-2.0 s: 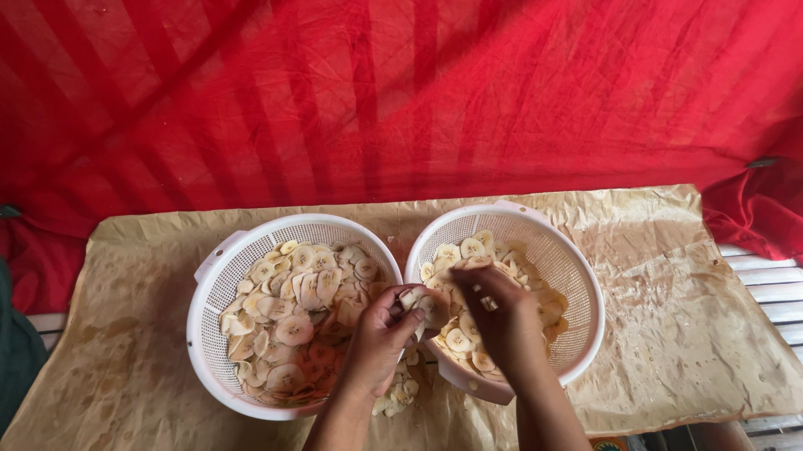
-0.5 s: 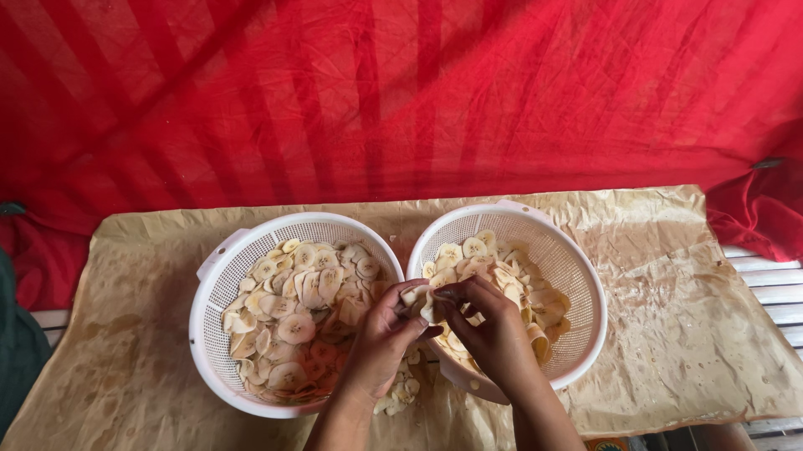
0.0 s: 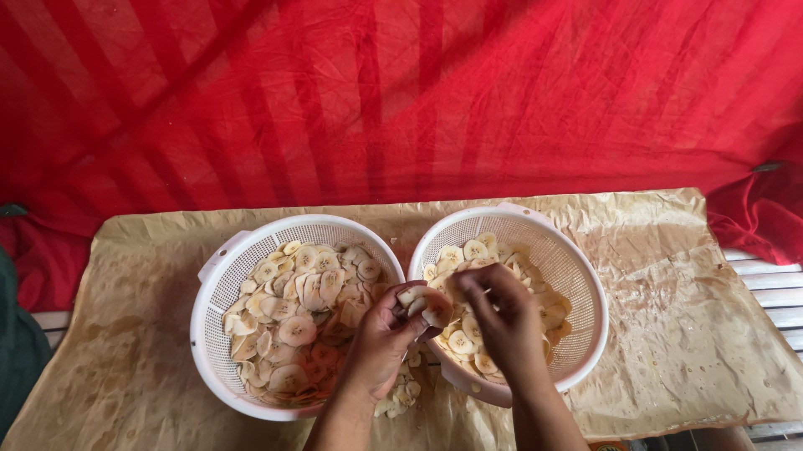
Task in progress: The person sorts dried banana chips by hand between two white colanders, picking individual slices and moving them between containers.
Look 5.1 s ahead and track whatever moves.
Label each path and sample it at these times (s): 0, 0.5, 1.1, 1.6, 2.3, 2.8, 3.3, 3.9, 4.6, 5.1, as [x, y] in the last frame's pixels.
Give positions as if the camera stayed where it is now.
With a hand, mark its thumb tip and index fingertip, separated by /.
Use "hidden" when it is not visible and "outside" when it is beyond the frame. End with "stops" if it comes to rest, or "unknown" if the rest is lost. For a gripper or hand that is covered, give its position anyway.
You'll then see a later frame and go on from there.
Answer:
left hand: [426, 316]/[426, 287] [418, 308]/[416, 281] [408, 303]/[412, 279] [416, 312]/[417, 279] [415, 312]/[416, 281] [418, 310]/[413, 277] [401, 294]/[415, 280] [404, 299]/[415, 282] [398, 315]/[398, 265] [402, 314]/[406, 268]
right hand: [457, 290]/[453, 285] [435, 326]/[431, 292] [477, 290]/[478, 288] [473, 277]/[485, 262] [467, 311]/[470, 311] [431, 309]/[435, 293] [435, 312]/[430, 288] [482, 296]/[481, 284] [451, 330]/[438, 318] [432, 339]/[431, 324]

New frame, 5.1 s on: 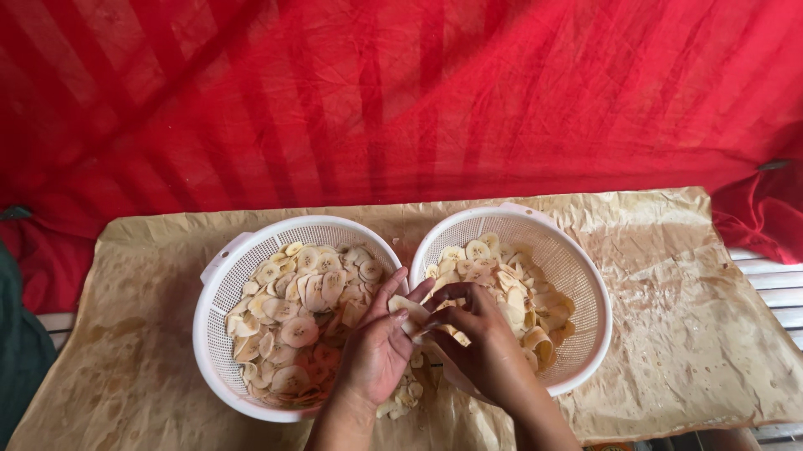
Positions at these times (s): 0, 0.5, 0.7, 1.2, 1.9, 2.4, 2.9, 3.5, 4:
handful of banana chips: hidden hidden hidden [322, 279] [323, 252] [408, 278] [408, 285] [416, 294] [420, 303]
left hand: [401, 313]/[405, 267] [408, 312]/[416, 262] [420, 319]/[435, 270] [309, 324]/[328, 276] [306, 262]/[324, 238] [394, 298]/[412, 276] [398, 299]/[413, 275] [404, 296]/[419, 288] [414, 307]/[428, 297]
right hand: [431, 338]/[430, 323] [464, 291]/[459, 281] [432, 324]/[439, 311] [510, 277]/[508, 260] [441, 302]/[434, 287] [413, 320]/[408, 292] [432, 314]/[419, 301] [430, 322]/[425, 290] [432, 326]/[433, 304]

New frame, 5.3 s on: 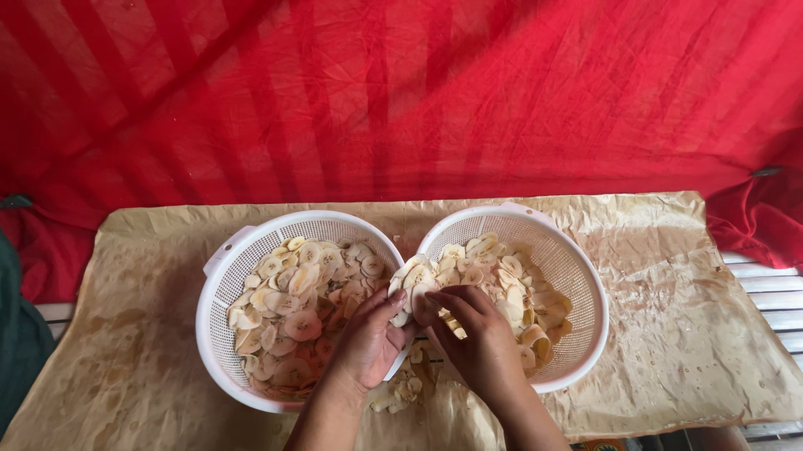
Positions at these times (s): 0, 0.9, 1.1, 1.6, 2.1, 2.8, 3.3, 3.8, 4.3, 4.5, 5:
handful of banana chips: [414, 286] [420, 283] [419, 290] [435, 302] [431, 305] [425, 304] [427, 306] [421, 300] [418, 290] [418, 294] [409, 285]
left hand: [399, 294]/[414, 284] [405, 299]/[425, 290] [406, 296]/[424, 286] [423, 312]/[437, 295] [417, 307]/[436, 296] [413, 299]/[432, 296] [407, 295]/[434, 289] [395, 290]/[422, 292] [400, 294]/[419, 277] [405, 297]/[423, 286] [393, 287]/[410, 277]
right hand: [428, 319]/[428, 295] [422, 326]/[419, 299] [433, 309]/[427, 295] [466, 294]/[465, 275] [494, 294]/[491, 293] [447, 311]/[443, 301] [459, 301]/[459, 280] [430, 331]/[424, 311] [502, 289]/[501, 271] [441, 320]/[437, 293] [461, 339]/[465, 332]

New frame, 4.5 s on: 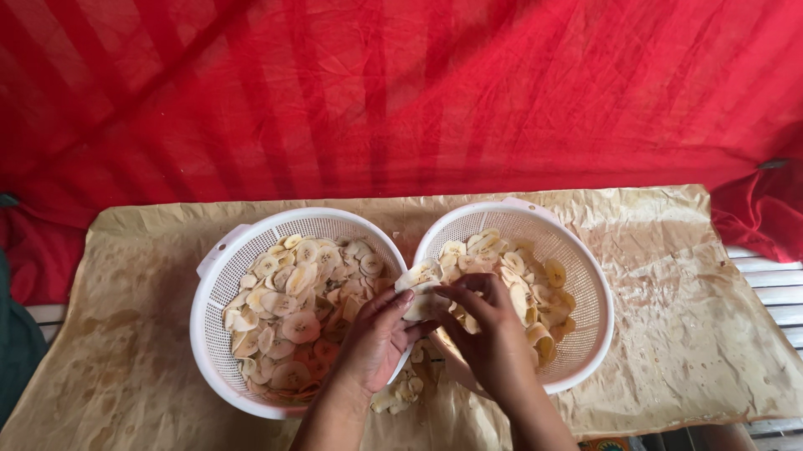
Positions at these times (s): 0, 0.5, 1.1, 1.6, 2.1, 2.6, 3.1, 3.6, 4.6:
handful of banana chips: [419, 293] [409, 283] [424, 310] hidden hidden hidden hidden hidden hidden
handful of banana chips: hidden hidden hidden hidden [291, 302] [301, 290] [372, 295] [375, 299] [391, 301]
left hand: [406, 297]/[424, 284] [393, 286]/[410, 275] [432, 310]/[437, 296] [402, 304]/[398, 264] [288, 319]/[296, 292] [287, 282]/[303, 260] [355, 287]/[370, 264] [357, 287]/[371, 266] [384, 306]/[400, 277]
right hand: [442, 319]/[438, 292] [462, 339]/[466, 331] [531, 270]/[529, 255] [479, 306]/[473, 293] [501, 293]/[498, 276] [435, 307]/[429, 295] [404, 318]/[405, 290] [407, 321]/[413, 300] [480, 291]/[479, 285]

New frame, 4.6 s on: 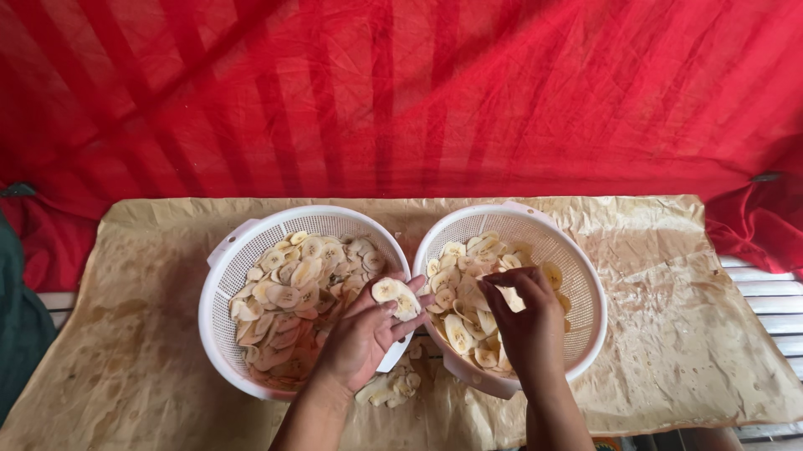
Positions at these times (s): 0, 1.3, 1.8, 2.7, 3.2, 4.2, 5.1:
handful of banana chips: [397, 298] [417, 309] [419, 299] hidden hidden hidden hidden
handful of banana chips: hidden hidden hidden [278, 299] [258, 287] [387, 294] [404, 295]
left hand: [390, 303]/[406, 275] [414, 325]/[422, 321] [402, 309]/[422, 301] [326, 326]/[298, 304] [261, 290]/[258, 290] [368, 297]/[378, 289] [397, 318]/[406, 294]
right hand: [484, 290]/[484, 285] [415, 321]/[421, 305] [450, 304]/[446, 294] [499, 282]/[496, 275] [486, 291]/[483, 283] [412, 321]/[412, 305] [406, 307]/[406, 299]

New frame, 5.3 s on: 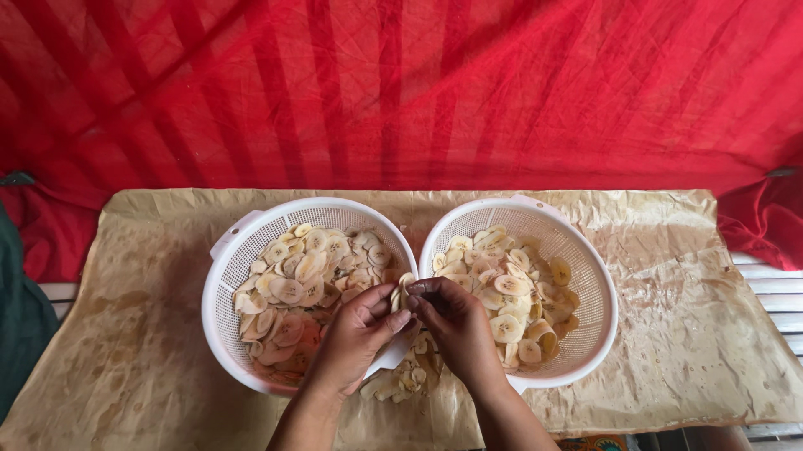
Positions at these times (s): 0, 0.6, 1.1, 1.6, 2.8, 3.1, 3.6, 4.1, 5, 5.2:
handful of banana chips: [403, 294] [407, 320] [401, 313] [398, 307] hidden hidden hidden hidden hidden hidden
handful of banana chips: hidden hidden hidden hidden [292, 264] [293, 264] [242, 256] [356, 287] [362, 298] [363, 297]
left hand: [404, 314]/[410, 288] [395, 308]/[413, 307] [394, 313]/[403, 294] [404, 322]/[403, 293] [303, 307]/[308, 259] [296, 292]/[298, 256] [231, 240]/[248, 228] [343, 289]/[358, 255] [343, 301]/[353, 262] [354, 308]/[369, 265]
right hand: [415, 301]/[410, 294] [428, 302]/[430, 284] [495, 286]/[504, 277] [414, 327]/[418, 306] [530, 284]/[522, 279] [508, 292]/[506, 281] [472, 307]/[468, 297] [393, 291]/[382, 276] [480, 274]/[470, 262] [405, 318]/[399, 295]

